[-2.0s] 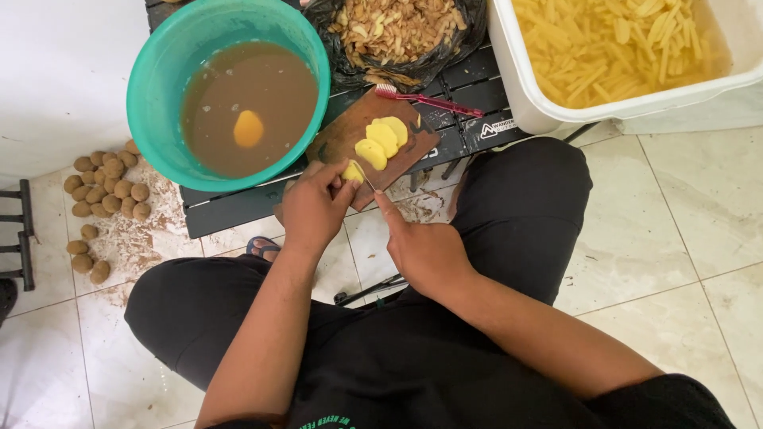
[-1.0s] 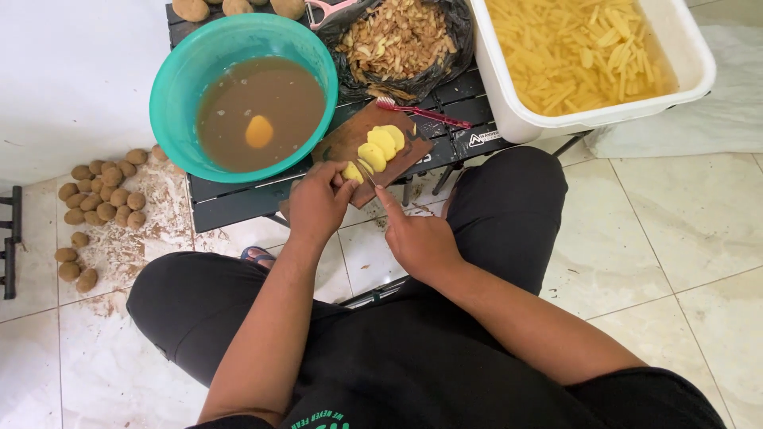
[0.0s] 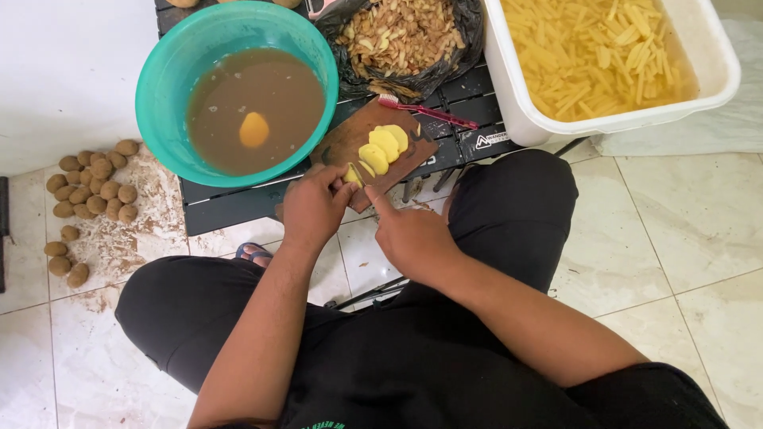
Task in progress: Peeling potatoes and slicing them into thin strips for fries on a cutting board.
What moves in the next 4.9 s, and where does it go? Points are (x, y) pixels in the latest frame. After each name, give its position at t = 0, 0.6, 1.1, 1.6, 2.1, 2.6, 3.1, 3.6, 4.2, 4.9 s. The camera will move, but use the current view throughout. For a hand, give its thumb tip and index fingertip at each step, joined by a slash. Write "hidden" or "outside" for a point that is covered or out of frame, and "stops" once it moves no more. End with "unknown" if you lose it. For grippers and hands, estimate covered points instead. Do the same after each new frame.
small knife with orange handle: (361, 178) (357, 179) (356, 183) (358, 183) (356, 188) (354, 186) (360, 171) (401, 163) (400, 169) (373, 200)
oval potato slice: (373, 158) (373, 158) (373, 158) (373, 158) (373, 158) (373, 158) (373, 158) (375, 155) (370, 152) (328, 188)
left hand: (351, 189)/(345, 175) (350, 188)/(343, 175) (349, 186)/(342, 176) (347, 188)/(341, 176) (345, 187)/(341, 178) (345, 187)/(340, 178) (348, 184)/(338, 174) (382, 174)/(369, 143) (373, 166)/(363, 147) (325, 193)/(323, 179)
right hand: (384, 223)/(375, 188) (382, 228)/(371, 186) (380, 235)/(367, 194) (377, 224)/(369, 185) (380, 236)/(368, 197) (371, 228)/(360, 187) (388, 217)/(372, 178) (412, 195)/(402, 156) (410, 198)/(399, 159) (393, 224)/(372, 191)

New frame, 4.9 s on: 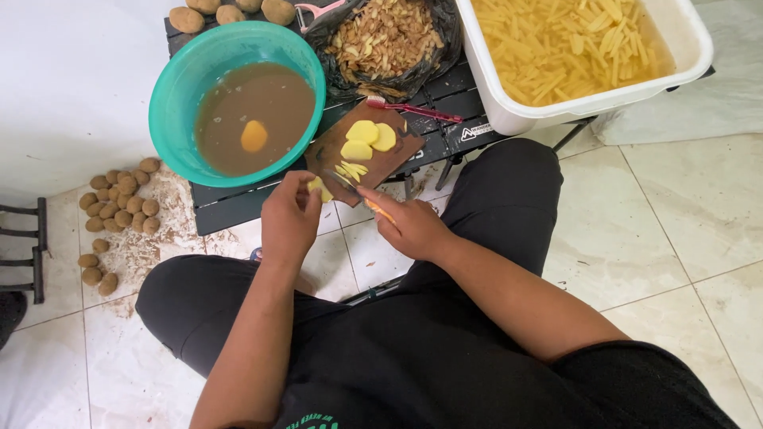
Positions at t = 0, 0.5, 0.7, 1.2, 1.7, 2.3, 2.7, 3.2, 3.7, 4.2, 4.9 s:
small knife with orange handle: (361, 197) (356, 191) (355, 191) (362, 192) (343, 190) (343, 186) (345, 182) (341, 189) stops
oval potato slice: (320, 188) (326, 190) (328, 187) (332, 188) (332, 181) stops
left hand: (317, 193)/(315, 180) (318, 201)/(323, 182) (325, 199)/(326, 179) (327, 203)/(325, 179) (335, 194)/(325, 179) (336, 193)/(325, 177) (334, 192)/(325, 176) stops
right hand: (381, 218)/(360, 188) (376, 220)/(361, 191) (375, 221)/(360, 190) (377, 214)/(362, 184) (374, 233)/(354, 197) (368, 228)/(353, 192) (368, 220)/(352, 182) (370, 233)/(351, 197) (359, 225)/(348, 187) (365, 229)/(348, 192) (361, 221)/(348, 187)

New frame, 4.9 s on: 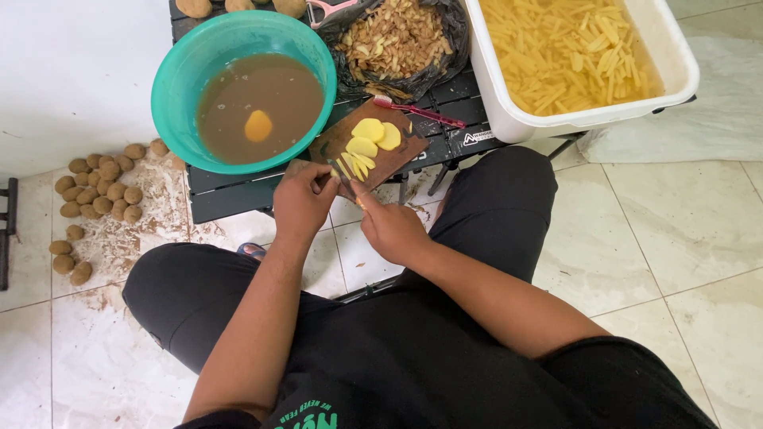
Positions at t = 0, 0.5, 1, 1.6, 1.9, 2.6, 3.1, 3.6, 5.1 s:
small knife with orange handle: (346, 180) (400, 159) (391, 168) (362, 172) (358, 175) (346, 176) (351, 170) (347, 176) (342, 175)
oval potato slice: (361, 147) (362, 149) (353, 153) (335, 175) (339, 172) stops
left hand: (336, 181)/(330, 168) (368, 162)/(354, 136) (352, 166)/(346, 155) (334, 188)/(322, 168) (338, 191)/(328, 168) (339, 184)/(336, 171) stops
right hand: (368, 214)/(356, 180) (413, 187)/(405, 151) (403, 200)/(395, 161) (385, 206)/(369, 173) (381, 212)/(365, 179) (369, 216)/(354, 181) (373, 216)/(361, 176) (371, 224)/(356, 185) (361, 220)/(348, 184)

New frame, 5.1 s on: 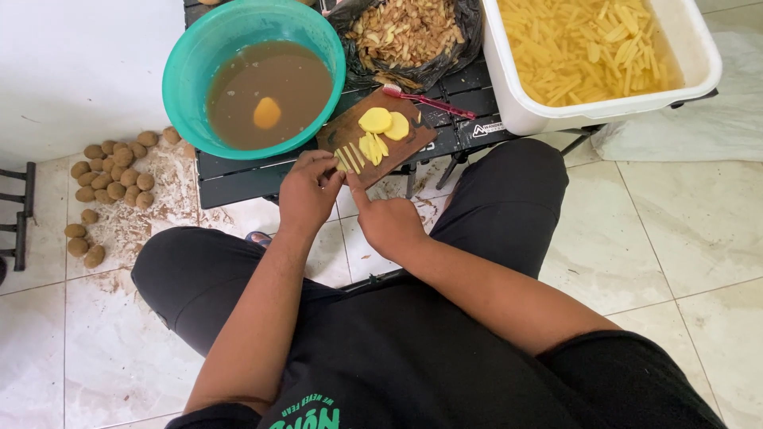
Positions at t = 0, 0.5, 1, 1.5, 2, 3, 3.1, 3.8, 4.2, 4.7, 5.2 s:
small knife with orange handle: (347, 166) (345, 173) (345, 170) (354, 171) (424, 124) (363, 163) (364, 159) (352, 168) stops
round potato slice: (374, 119) (374, 119) (374, 119) (374, 119) (382, 125) (331, 174) (336, 169) (338, 165) stops
left hand: (341, 174)/(336, 161) (339, 176)/(331, 161) (340, 176)/(333, 163) (343, 175)/(335, 163) (385, 147)/(374, 117) (335, 187)/(332, 169) (349, 188)/(338, 170) (346, 179)/(333, 156) stops
right hand: (365, 211)/(353, 175) (366, 213)/(357, 176) (364, 213)/(354, 176) (376, 203)/(363, 169) (434, 160)/(427, 119) (384, 195)/(372, 166) (385, 190)/(373, 160) (375, 213)/(362, 176) (368, 210)/(354, 172) stops

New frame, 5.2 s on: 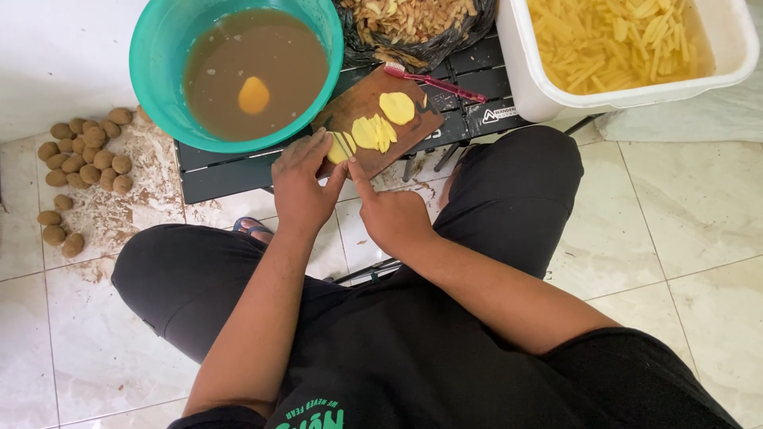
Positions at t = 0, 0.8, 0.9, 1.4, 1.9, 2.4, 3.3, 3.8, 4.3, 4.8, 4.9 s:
small knife with orange handle: (347, 151) (346, 150) (347, 150) (343, 150) (347, 150) (339, 158) (340, 156) (341, 150) (370, 147) (403, 146) (408, 147)
left hand: (346, 162)/(331, 133) (343, 164)/(327, 134) (343, 165)/(328, 133) (343, 165)/(328, 135) (341, 166)/(327, 136) (340, 166)/(327, 139) (336, 165)/(324, 141) (337, 165)/(326, 142) (351, 159)/(341, 141) (384, 118)/(392, 103) (400, 114)/(399, 97)
right hand: (369, 200)/(356, 158) (372, 202)/(359, 160) (371, 204)/(359, 160) (367, 199)/(352, 158) (371, 199)/(361, 158) (363, 207)/(347, 165) (366, 207)/(351, 165) (363, 199)/(349, 159) (392, 182)/(375, 148) (421, 159)/(406, 137) (422, 157)/(409, 135)

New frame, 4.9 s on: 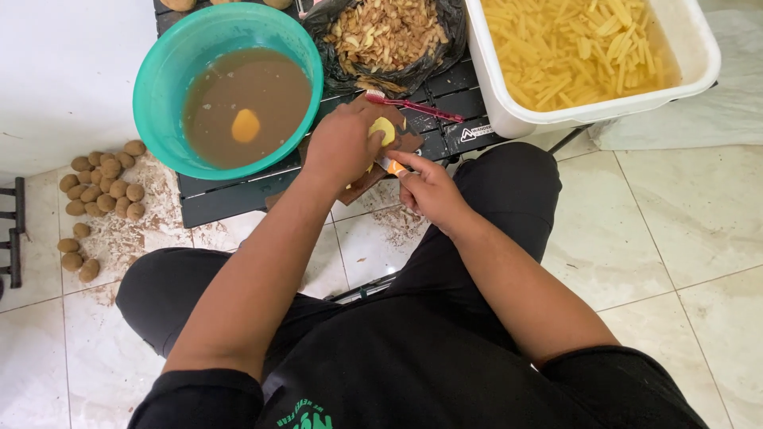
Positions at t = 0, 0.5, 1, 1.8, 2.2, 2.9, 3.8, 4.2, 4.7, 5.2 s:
small knife with orange handle: (390, 166) (381, 165) (338, 182) (346, 173) (344, 174) (342, 173) (339, 175) stops
round potato slice: (381, 131) (387, 121) (305, 195) (328, 177) stops
left hand: (380, 135)/(379, 119) (392, 125)/(378, 110) (300, 209)/(296, 182) (338, 193)/(323, 163) (335, 186)/(321, 165) stops
right hand: (403, 174)/(391, 155) (396, 178)/(382, 156) (366, 202)/(347, 177) (370, 210)/(355, 177) (368, 223)/(355, 183) (363, 213)/(352, 175) (361, 220)/(352, 183) (358, 225)/(345, 182) (354, 215)/(341, 175) (359, 217)/(346, 184)

